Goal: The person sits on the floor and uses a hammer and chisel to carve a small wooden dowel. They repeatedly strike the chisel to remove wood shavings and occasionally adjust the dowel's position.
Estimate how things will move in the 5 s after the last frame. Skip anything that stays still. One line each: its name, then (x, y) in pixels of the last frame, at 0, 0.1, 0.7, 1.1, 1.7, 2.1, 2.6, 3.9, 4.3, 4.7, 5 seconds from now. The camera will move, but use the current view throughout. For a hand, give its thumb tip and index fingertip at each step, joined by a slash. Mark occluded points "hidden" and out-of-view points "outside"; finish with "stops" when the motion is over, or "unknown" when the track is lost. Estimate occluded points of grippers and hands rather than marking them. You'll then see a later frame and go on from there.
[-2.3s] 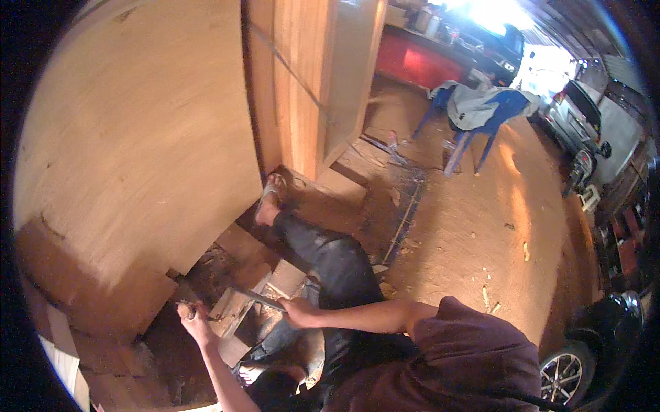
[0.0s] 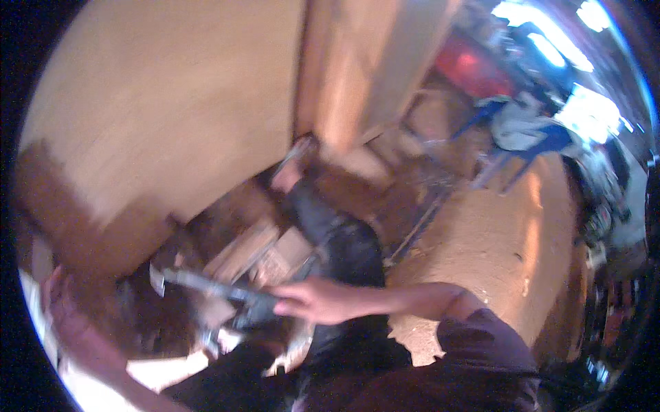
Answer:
claw hammer with blue-grey handle: (222, 289) (218, 276) (269, 249) (252, 268) (258, 250) (246, 266) (253, 241) (269, 190) (250, 245) (265, 247) (261, 232)
chisel with worn wooden handle: hidden (182, 270) (182, 270) (182, 272) (187, 264) (197, 261) (196, 251) (191, 256) (189, 257) (185, 263) (185, 265)
left hand: (60, 292)/(54, 265) (78, 312)/(73, 292) (195, 284)/(168, 272) (195, 270)/(180, 258) (204, 260)/(196, 258) (210, 251)/(206, 244) (209, 242)/(204, 240) (202, 248)/(201, 249) (200, 249)/(199, 252) (179, 259)/(171, 250) (201, 263)/(178, 250)
right hand: (278, 311)/(262, 291) (285, 303)/(268, 281) (304, 271)/(299, 265) (273, 296)/(264, 276) (290, 285)/(283, 277) (292, 282)/(280, 266) (296, 258)/(290, 244) (322, 244)/(302, 228) (289, 264)/(277, 247) (284, 261)/(290, 263) (285, 270)/(289, 269)

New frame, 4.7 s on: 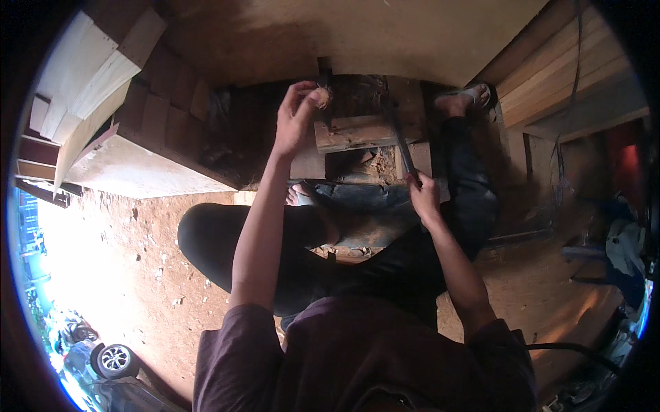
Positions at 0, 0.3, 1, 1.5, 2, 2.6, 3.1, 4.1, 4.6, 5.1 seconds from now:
claw hammer with blue-grey handle: (401, 144) (415, 129) (442, 88) (395, 161) (389, 165) (384, 158) (387, 161) (392, 161) stops
left hand: (320, 96)/(314, 85) (340, 114)/(321, 88) (346, 103)/(339, 108) (336, 105)/(330, 104) (334, 105)/(325, 106) unknown
right hand: (409, 168)/(411, 175) (412, 177)/(415, 179) (444, 163)/(444, 152) (393, 189)/(395, 185) (385, 184)/(389, 182) (381, 184)/(383, 180) (383, 187)/(384, 180) (385, 189)/(384, 182) (386, 182)/(388, 182) (391, 187)/(393, 186)

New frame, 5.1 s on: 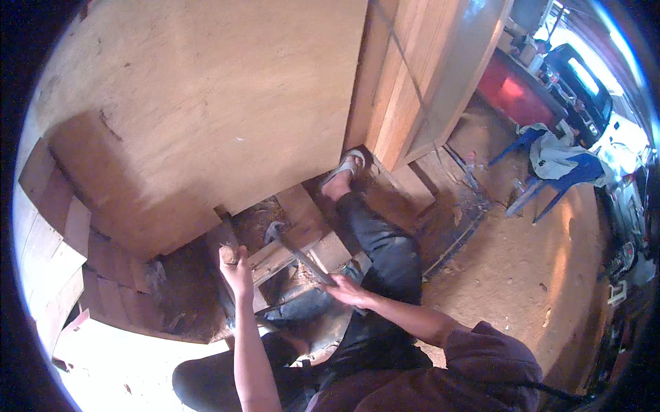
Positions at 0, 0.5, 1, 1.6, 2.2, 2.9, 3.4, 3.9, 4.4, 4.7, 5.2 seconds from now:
claw hammer with blue-grey handle: (312, 267) (304, 217) (291, 228) (324, 265) (328, 273) (291, 219) (292, 228) (316, 133) (307, 180) (323, 245) (326, 212)
left hand: (243, 247)/(238, 246) (246, 240)/(243, 246) (248, 243)/(245, 244) (249, 248)/(244, 250) (242, 250)/(225, 240) (246, 243)/(243, 251) stops
right hand: (322, 285)/(324, 283) (341, 263)/(332, 251) (331, 269)/(328, 257) (341, 286)/(335, 278) (330, 294)/(330, 291) (330, 261)/(320, 231) (329, 263)/(318, 239) (338, 202)/(325, 163) (341, 234)/(329, 201) (330, 281)/(323, 268) (340, 256)/(332, 245)

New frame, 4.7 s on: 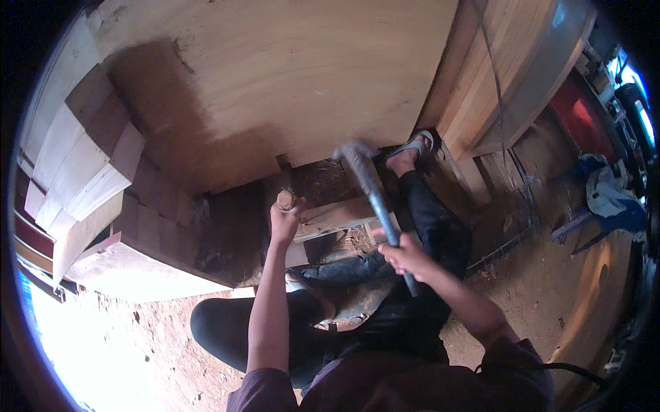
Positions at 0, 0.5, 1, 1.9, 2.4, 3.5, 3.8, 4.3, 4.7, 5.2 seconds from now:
claw hammer with blue-grey handle: (383, 214) (397, 181) (356, 217) (394, 188) (353, 224) (364, 214) (377, 192) (383, 219) (360, 203) (371, 202)
right hand: (380, 251)/(376, 237) (401, 227)/(395, 215) (381, 242)/(376, 237) (391, 230)/(394, 223) (377, 252)/(376, 246) (377, 245)/(381, 240) (388, 238)/(390, 235) (388, 250)/(390, 247) (374, 242)/(375, 238) (380, 239)/(380, 231)

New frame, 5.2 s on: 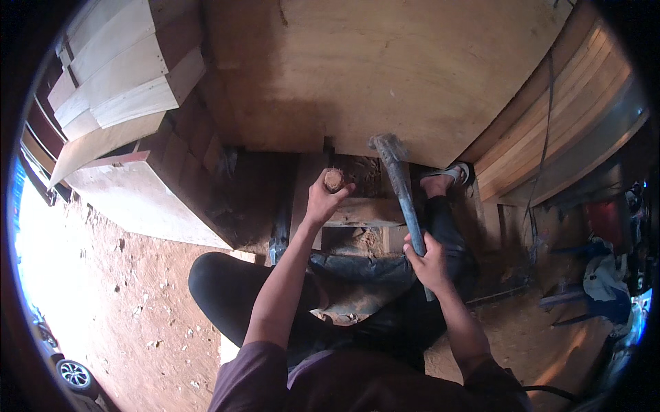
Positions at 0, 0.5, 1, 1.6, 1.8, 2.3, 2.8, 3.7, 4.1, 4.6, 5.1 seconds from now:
claw hammer with blue-grey handle: (408, 211) (419, 210) (424, 189) (406, 207) (404, 202) (406, 200) (415, 198) (399, 215) (396, 223) (381, 228) (385, 230)
left hand: (352, 186)/(340, 179) (347, 185)/(340, 187) (346, 185)/(340, 189) (346, 186)/(341, 184) (346, 187)/(342, 185) (348, 187)/(347, 179) (349, 185)/(345, 181) (347, 188)/(342, 185) (342, 170)/(338, 168) (329, 151)/(322, 146) (287, 151)/(286, 151)
right hand: (406, 248)/(407, 240) (416, 248)/(422, 243) (417, 242)/(420, 239) (418, 246)/(421, 239) (425, 246)/(428, 240) (423, 238)/(425, 228) (425, 239)/(427, 234) (414, 248)/(415, 241) (394, 240)/(400, 233) (382, 253)/(388, 244) (385, 247)/(399, 233)

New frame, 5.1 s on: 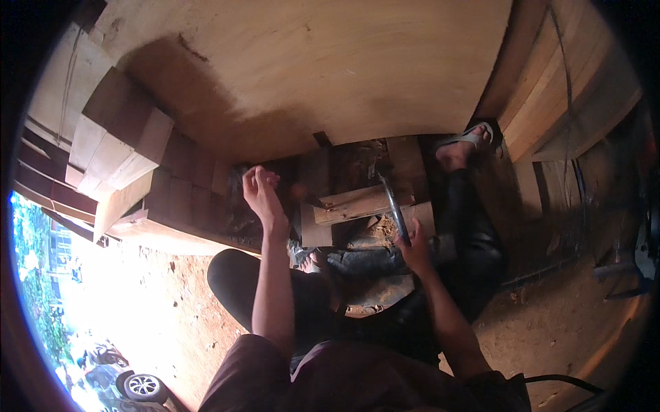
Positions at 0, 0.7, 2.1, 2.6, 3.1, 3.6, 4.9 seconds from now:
chisel with worn wooden handle: (307, 198) (319, 201) (372, 220) (371, 230) (358, 238) (370, 227) (371, 231)
left hand: (262, 168)/(265, 167) (329, 198)/(325, 201) (320, 200)/(319, 204) (311, 197)/(316, 204) (306, 195)/(315, 197) (324, 202)/(322, 193) (322, 210)/(323, 202)
right hand: (399, 236)/(414, 217) (308, 194)/(316, 190) (380, 211)/(376, 211) (381, 225)/(378, 221) (363, 251)/(368, 233) (377, 242)/(383, 227) (375, 236)/(379, 223)

